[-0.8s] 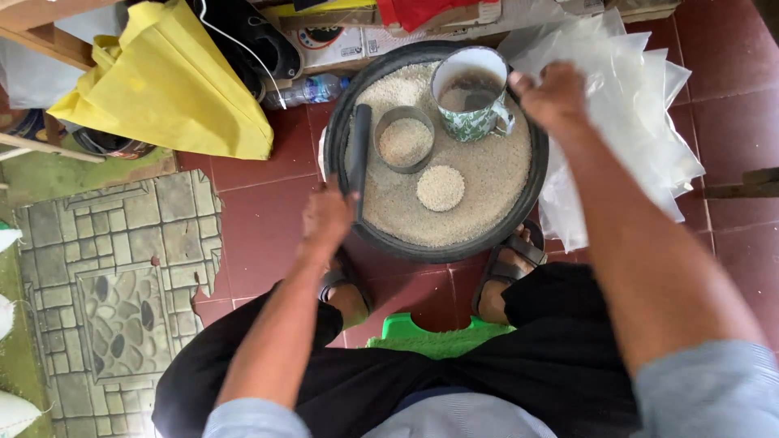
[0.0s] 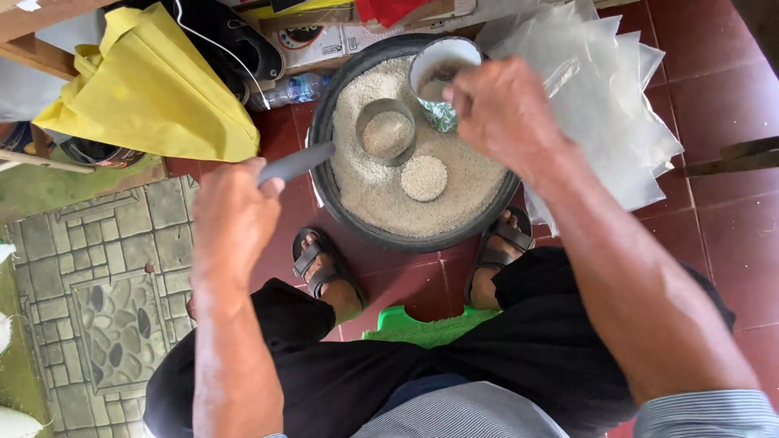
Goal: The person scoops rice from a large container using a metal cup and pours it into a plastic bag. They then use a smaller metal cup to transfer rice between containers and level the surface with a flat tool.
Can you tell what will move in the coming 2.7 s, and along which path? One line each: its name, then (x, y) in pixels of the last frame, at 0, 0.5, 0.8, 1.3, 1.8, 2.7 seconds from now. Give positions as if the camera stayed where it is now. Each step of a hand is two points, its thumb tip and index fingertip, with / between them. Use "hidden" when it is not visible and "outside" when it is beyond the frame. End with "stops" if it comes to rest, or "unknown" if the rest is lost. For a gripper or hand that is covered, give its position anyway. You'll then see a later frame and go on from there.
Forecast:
gray plastic pipe: (278, 170) (406, 183) (435, 201) (428, 188) (414, 166) (340, 144)
left hand: (277, 186)/(270, 170) (364, 207)/(365, 184) (397, 219)/(397, 200) (387, 200)/(388, 188) (376, 187)/(371, 174) (352, 185)/(337, 187)
right hand: (452, 83)/(478, 124) (472, 149)/(485, 145) (493, 170)/(507, 166) (483, 155)/(486, 163) (459, 129)/(463, 134) (431, 176)/(440, 138)

